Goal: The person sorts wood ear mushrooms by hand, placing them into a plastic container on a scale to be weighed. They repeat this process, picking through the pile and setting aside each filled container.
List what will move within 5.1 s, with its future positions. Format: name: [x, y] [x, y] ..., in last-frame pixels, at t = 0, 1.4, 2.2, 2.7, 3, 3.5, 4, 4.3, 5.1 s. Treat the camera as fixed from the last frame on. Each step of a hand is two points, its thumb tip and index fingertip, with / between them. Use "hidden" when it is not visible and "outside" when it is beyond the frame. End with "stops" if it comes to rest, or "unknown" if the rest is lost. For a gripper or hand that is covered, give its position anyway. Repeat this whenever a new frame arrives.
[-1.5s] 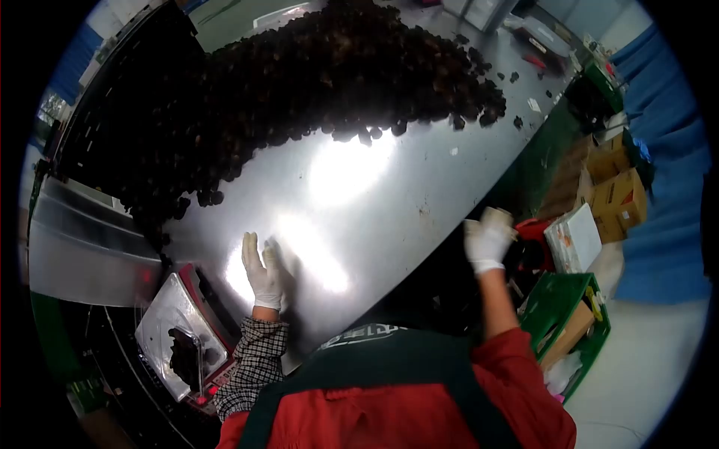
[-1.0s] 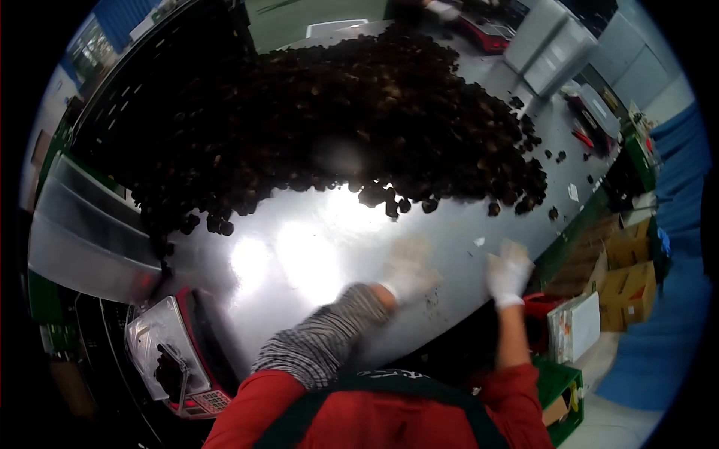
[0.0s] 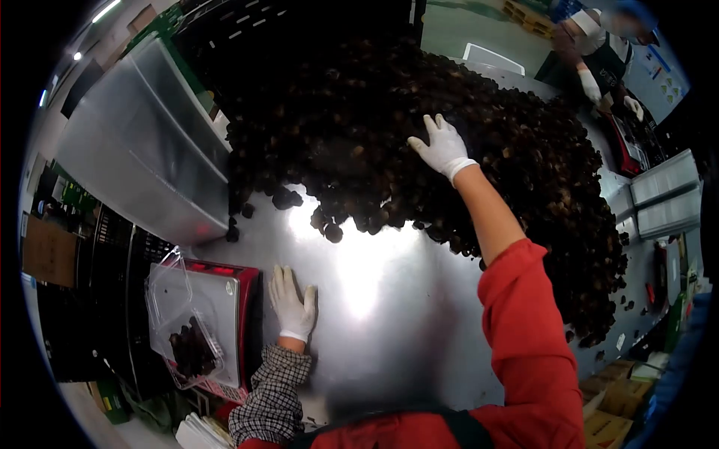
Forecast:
small batch of wood ear mushrooms: hidden [405, 264] [384, 278] [377, 285] [380, 300] [395, 322] [393, 337] stops
right hand: [410, 139]/[428, 114] [398, 203]/[406, 174] [332, 324]/[325, 287] [382, 336]/[383, 297] [372, 353]/[370, 322] [367, 360]/[368, 329] [429, 328]/[428, 319] [425, 295]/[420, 285] [414, 292]/[419, 286]

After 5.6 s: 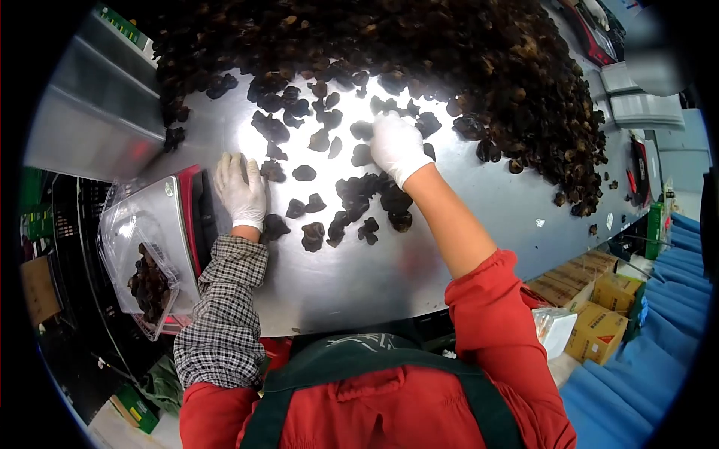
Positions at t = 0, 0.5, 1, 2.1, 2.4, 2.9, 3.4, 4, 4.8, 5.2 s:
ruffled dark wood ear mushroom: [312, 236] [312, 236] [306, 242] [447, 302] [448, 286] hidden hidden hidden hidden hidden
dark wood ear mushroom: [273, 172] [273, 172] [273, 172] [273, 172] [273, 172] [269, 167] [381, 248] hidden hidden hidden
left hand: [251, 162]/[236, 154] [254, 168]/[236, 155] [320, 239]/[318, 230] [458, 313]/[460, 304] [455, 294]/[456, 271] [273, 185]/[278, 161] [380, 252]/[390, 241] [455, 307]/[466, 273] [304, 124]/[309, 115] [400, 222]/[404, 191]
right hand: [378, 136]/[382, 128] [455, 163]/[456, 165] [503, 262]/[511, 247] [481, 300]/[476, 294] [485, 318]/[494, 295] [488, 311]/[498, 286] [467, 277]/[471, 256] [522, 238]/[523, 222] [522, 224]/[522, 210] [551, 247]/[550, 234]

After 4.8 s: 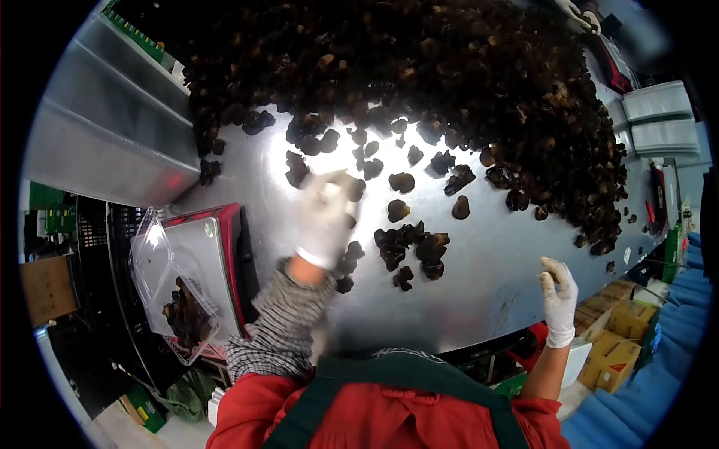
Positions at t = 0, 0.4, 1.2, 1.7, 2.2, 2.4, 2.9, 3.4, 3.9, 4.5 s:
small batch of wood ear mushrooms: [400, 245] [400, 245] [377, 247] [367, 257] stops
small wood ear mushroom piece: hidden hidden hidden hidden [366, 201] [493, 264] hidden hidden hidden hidden
left hand: [351, 185]/[355, 175] [437, 283]/[443, 257] [314, 200]/[288, 173] [307, 197]/[284, 178] [306, 198]/[286, 180] [307, 197]/[286, 179] [305, 196]/[285, 180] [304, 197]/[280, 180] [306, 201]/[266, 177] [303, 200]/[265, 179]
right hand: [544, 276]/[544, 263] [567, 295]/[568, 283] [349, 307]/[348, 266] [347, 157]/[348, 128] [376, 209]/[369, 202] [488, 272]/[483, 261] [418, 159]/[403, 139] [333, 97]/[310, 76] [366, 179]/[347, 175] [322, 133]/[323, 127]

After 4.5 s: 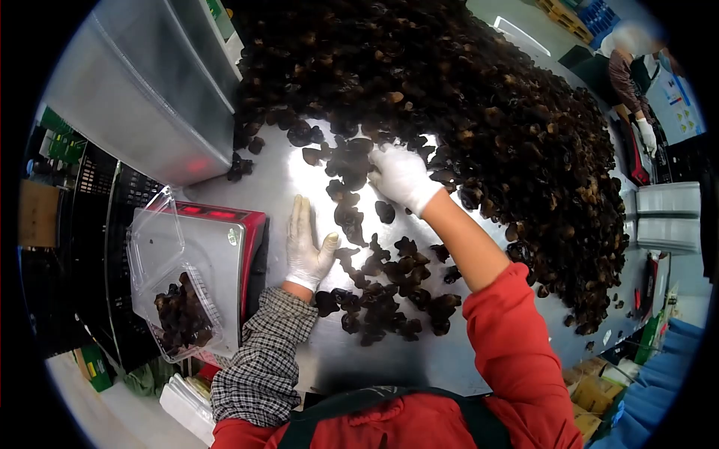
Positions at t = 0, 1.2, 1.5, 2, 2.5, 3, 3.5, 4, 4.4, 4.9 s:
small batch of wood ear mushrooms: [382, 294] [385, 287] [382, 278] stops
left hand: [340, 234]/[302, 199] [364, 263]/[359, 229] [332, 237]/[323, 216] [338, 142]/[338, 139] [338, 166]/[338, 153] [346, 174]/[345, 163] [343, 159]/[339, 160] [372, 167]/[369, 165] [401, 211]/[402, 212] [337, 181]/[344, 169]
right hand: [374, 171]/[375, 165] [435, 239]/[434, 231] [387, 173]/[390, 171] [456, 202]/[455, 197] [509, 347]/[512, 346] [506, 291]/[509, 285] stops

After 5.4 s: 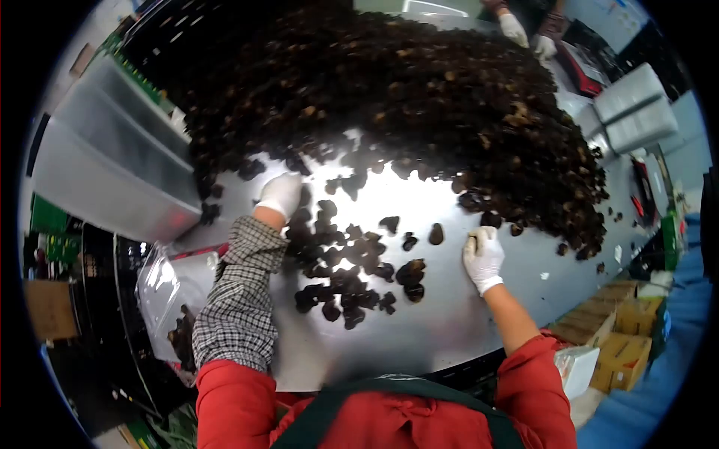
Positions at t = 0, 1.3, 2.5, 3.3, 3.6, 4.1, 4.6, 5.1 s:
small batch of wood ear mushrooms: [346, 265] [346, 265] [346, 265] [346, 265] [346, 265] [357, 267] [341, 297] [341, 297]
left hand: [296, 188]/[295, 185] [279, 254]/[264, 245] [278, 253]/[268, 246] [281, 251]/[269, 243] [279, 252]/[268, 244] [281, 246]/[263, 233] [284, 291]/[265, 276] [301, 244]/[286, 225]
right hand: [474, 238]/[473, 235] [495, 185]/[481, 165] [445, 159]/[439, 150] [551, 291]/[545, 283] [433, 182]/[416, 151] [421, 269]/[405, 254] [333, 259]/[332, 257] [512, 342]/[512, 335]

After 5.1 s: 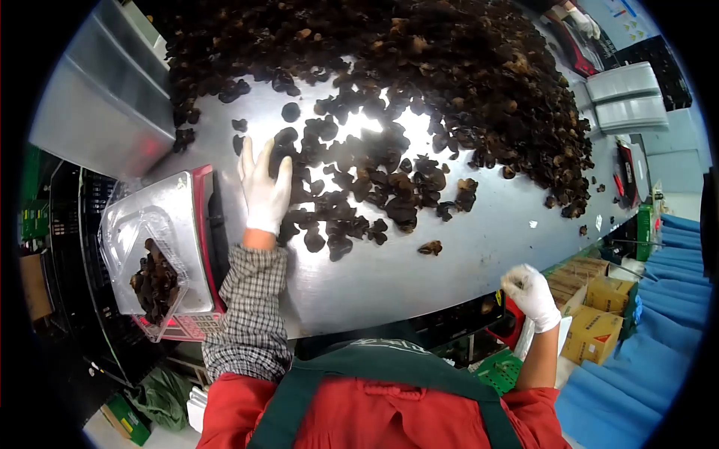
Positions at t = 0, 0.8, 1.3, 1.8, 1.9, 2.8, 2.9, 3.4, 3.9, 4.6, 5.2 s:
small batch of wood ear mushrooms: [359, 191] [343, 202] [350, 222] [357, 229] [357, 231] [344, 234] stops
brown wood ear mushroom piece: [466, 189] [466, 189] [466, 189] [466, 189] [466, 189] [466, 189] [466, 189] [466, 189] [466, 189] [466, 189] [522, 266]
left hand: [286, 161]/[271, 140] [322, 270]/[306, 232] [329, 287]/[294, 243] [330, 287]/[293, 242] [331, 286]/[293, 242] [333, 286]/[293, 241] [332, 286]/[295, 242] [333, 283]/[295, 242] stops
right hand: [507, 284]/[507, 277] [339, 241]/[341, 203] [385, 223]/[390, 198] [385, 276]/[387, 258] [393, 215]/[396, 195] [407, 143]/[405, 140] [403, 140]/[400, 139] [400, 143]/[397, 139] [489, 309]/[491, 306] [495, 271]/[494, 268] [527, 273]/[523, 264]

